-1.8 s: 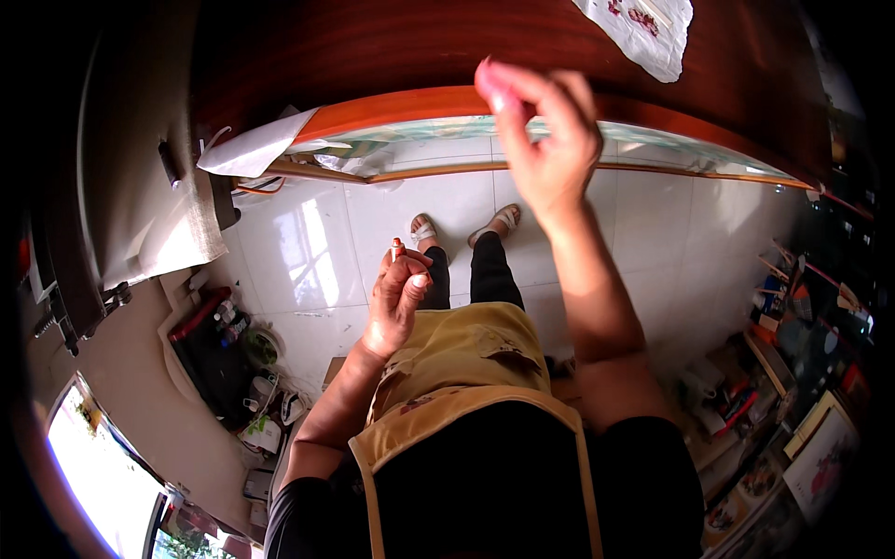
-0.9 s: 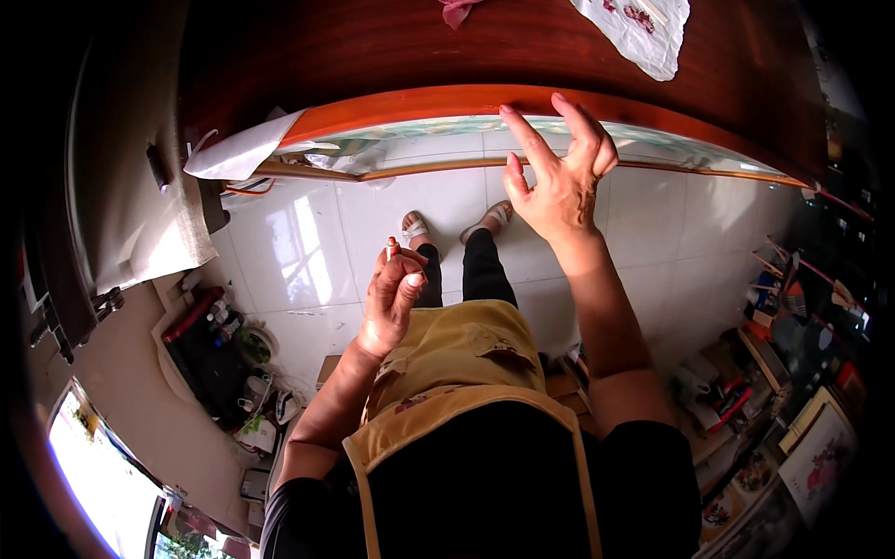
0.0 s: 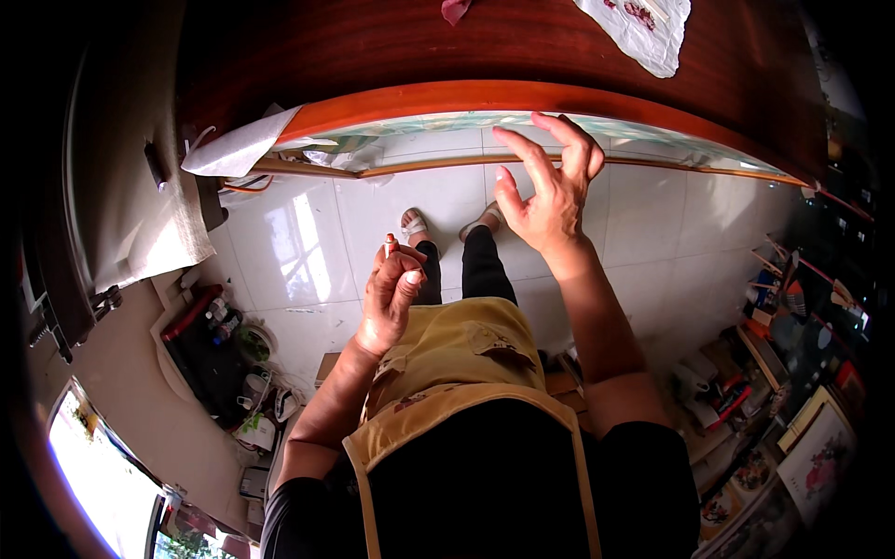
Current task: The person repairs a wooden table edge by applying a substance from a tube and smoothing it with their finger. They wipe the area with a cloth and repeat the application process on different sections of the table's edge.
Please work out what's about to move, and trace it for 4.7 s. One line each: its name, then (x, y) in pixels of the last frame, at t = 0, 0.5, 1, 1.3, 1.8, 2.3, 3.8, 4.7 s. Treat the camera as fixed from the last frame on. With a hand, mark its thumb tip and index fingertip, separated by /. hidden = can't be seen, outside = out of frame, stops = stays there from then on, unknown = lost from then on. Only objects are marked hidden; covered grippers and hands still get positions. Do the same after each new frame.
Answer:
small white tube with reddish-brown tip: (390, 246) (392, 249) (393, 252) (404, 246) (415, 253) (402, 248) (405, 257) (404, 257)
left hand: (417, 271)/(417, 274) (419, 275)/(420, 278) (421, 277)/(420, 283) (438, 283)/(432, 284) (453, 297)/(444, 289) (437, 278)/(429, 272) (439, 286)/(430, 284) (438, 286)/(429, 283)
right hand: (504, 172)/(496, 132) (480, 184)/(461, 131) (509, 174)/(542, 109) (486, 230)/(472, 196) (459, 281)/(432, 241) (502, 255)/(453, 216) (492, 165)/(489, 112) (491, 172)/(484, 124)

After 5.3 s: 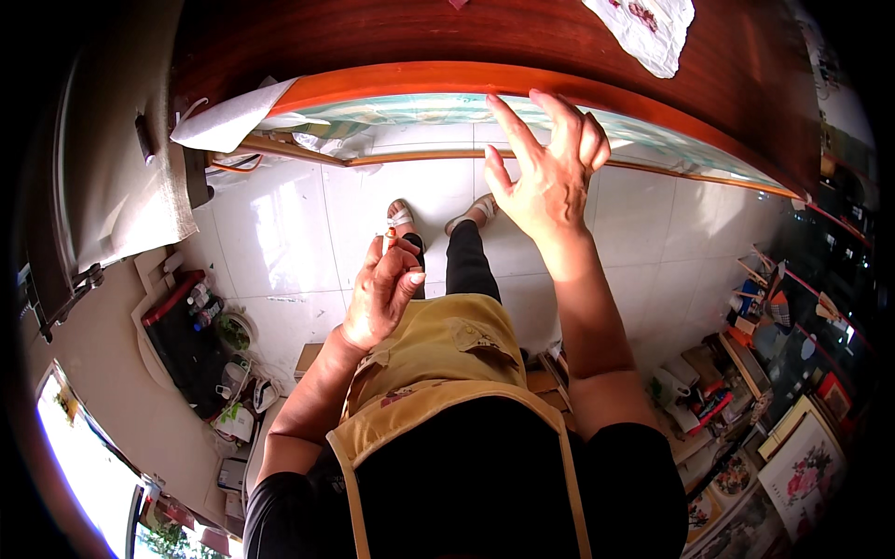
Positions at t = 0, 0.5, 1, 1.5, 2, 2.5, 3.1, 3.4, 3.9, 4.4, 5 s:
small pink cloth: (457, 4) (457, 4) (457, 4) outside outside outside stops
small white tube with reddish-brown tip: (389, 240) (388, 239) (388, 239) (373, 245) (409, 250) (487, 263) (446, 286) (460, 273) (505, 260) (497, 263) (497, 259)
left hand: (423, 271)/(413, 269) (423, 271)/(414, 269) (423, 269)/(413, 268) (414, 274)/(404, 270) (456, 266)/(444, 264) (525, 272)/(516, 276) (483, 287)/(479, 291) (495, 270)/(497, 276) (537, 256)/(539, 262) (528, 258)/(532, 263) (529, 254)/(531, 260)
right hand: (494, 150)/(491, 101) (493, 151)/(488, 99) (495, 160)/(497, 109) outside outside (542, 139)/(503, 91) (531, 110)/(488, 60) (540, 114)/(492, 60) (538, 129)/(502, 82) (541, 116)/(497, 65) (532, 114)/(487, 60)

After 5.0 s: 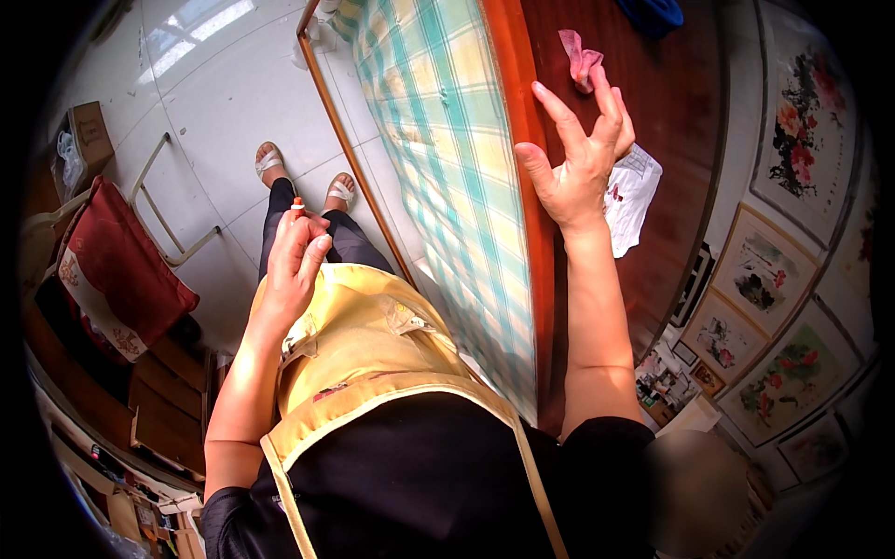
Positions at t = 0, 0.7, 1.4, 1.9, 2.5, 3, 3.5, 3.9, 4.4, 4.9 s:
small white tube with reddish-brown tip: (298, 208) (305, 206) (310, 203) (380, 215) (375, 222) (338, 215) stops
left hand: (325, 237)/(318, 246) (331, 235)/(325, 245) (339, 237)/(331, 244) (407, 276)/(395, 264) (404, 283)/(392, 269) (365, 261)/(358, 259) (362, 262)/(352, 265) (363, 262)/(351, 262) stops
right hand: (506, 145)/(538, 92) (487, 169)/(515, 113) (514, 176)/(558, 105) (457, 275)/(413, 195) (423, 290)/(396, 211) (519, 178)/(536, 115) (502, 147)/(530, 98) (496, 146)/(527, 98) (493, 152)/(530, 99) (498, 144)/(536, 94)

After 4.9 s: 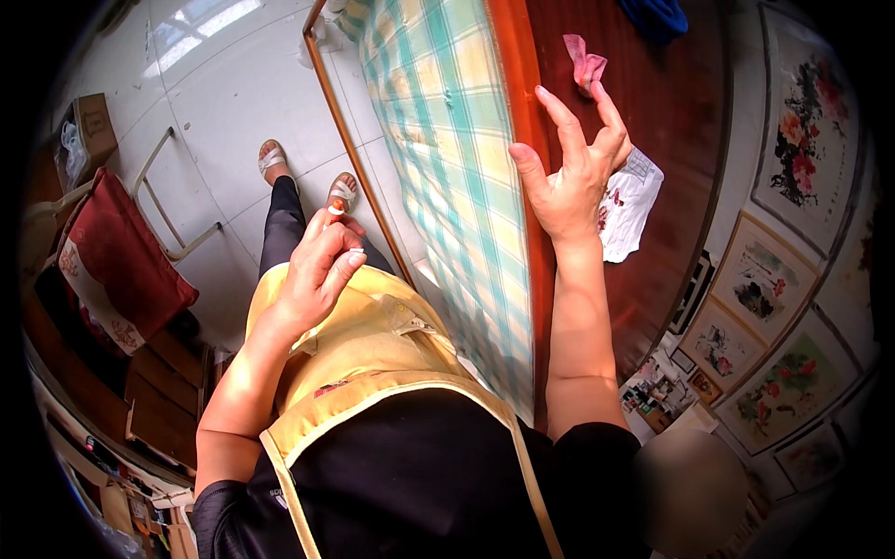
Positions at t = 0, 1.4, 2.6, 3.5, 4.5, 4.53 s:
small white tube with reddish-brown tip: (337, 210) (336, 200) (335, 195) stops
left hand: (364, 254)/(351, 255) (364, 245)/(351, 246) (364, 239)/(351, 238) stops
right hand: (501, 146)/(541, 97) (566, 118)/(590, 116) (495, 166)/(527, 111) (567, 107)/(575, 79) (512, 154)/(535, 116) (508, 155)/(531, 116)

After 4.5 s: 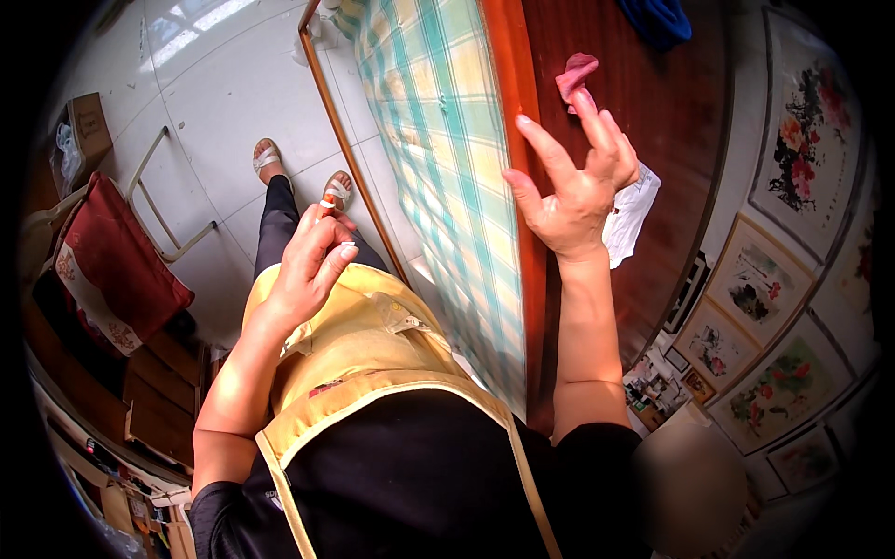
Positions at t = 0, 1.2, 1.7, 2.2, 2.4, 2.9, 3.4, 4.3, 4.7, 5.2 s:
small white tube with reddish-brown tip: (327, 205) (320, 204) (306, 211) (305, 229) (308, 236) (305, 238) (307, 236) (309, 235) (310, 234) (301, 234)
left hand: (355, 249)/(343, 249) (349, 247)/(337, 250) (338, 257)/(325, 257) (333, 272)/(323, 273) (335, 277)/(326, 278) (337, 280)/(326, 281) (340, 278)/(329, 275) (338, 276)/(328, 275) (340, 276)/(330, 275) (335, 275)/(323, 272)
right hand: (502, 170)/(527, 129) (580, 100)/(589, 77) (580, 61)/(592, 53) (516, 165)/(542, 123) (506, 167)/(534, 125) (484, 183)/(503, 129) (516, 136)/(561, 72) (497, 175)/(521, 123) (493, 139)/(535, 80) (512, 134)/(564, 80)

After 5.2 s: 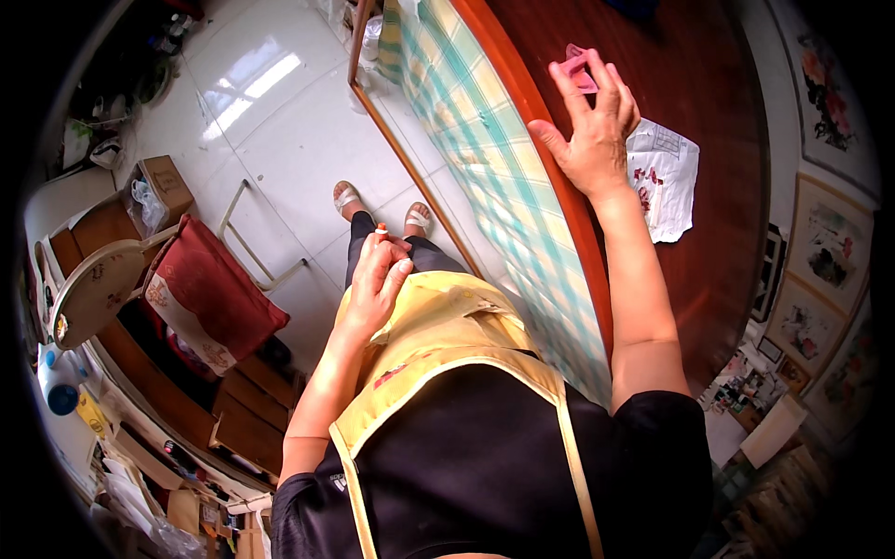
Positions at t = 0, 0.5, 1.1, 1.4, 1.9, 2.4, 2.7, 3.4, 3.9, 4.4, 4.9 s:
small white tube with reddish-brown tip: (380, 233) (383, 233) (377, 244) (382, 241) (325, 165) (222, 123) (235, 122) (293, 95) (355, 55) (330, 51) (343, 57)
left hand: (411, 264)/(402, 263) (411, 263)/(402, 268) (405, 273)/(400, 277) (405, 274)/(407, 278) (342, 195)/(355, 201) (227, 148)/(244, 158) (238, 151)/(248, 162) (298, 130)/(291, 148) (337, 110)/(332, 107) (308, 82)/(293, 102) (312, 55)/(302, 109)
right hand: (527, 123)/(554, 70) (533, 156)/(557, 124) (560, 164)/(566, 152) (565, 169)/(573, 157) (558, 172)/(574, 159) (401, 192)/(425, 164) (425, 190)/(464, 150) (427, 87)/(491, 40) (415, 108)/(427, 65) (399, 128)/(412, 122) (295, 101)/(331, 73)

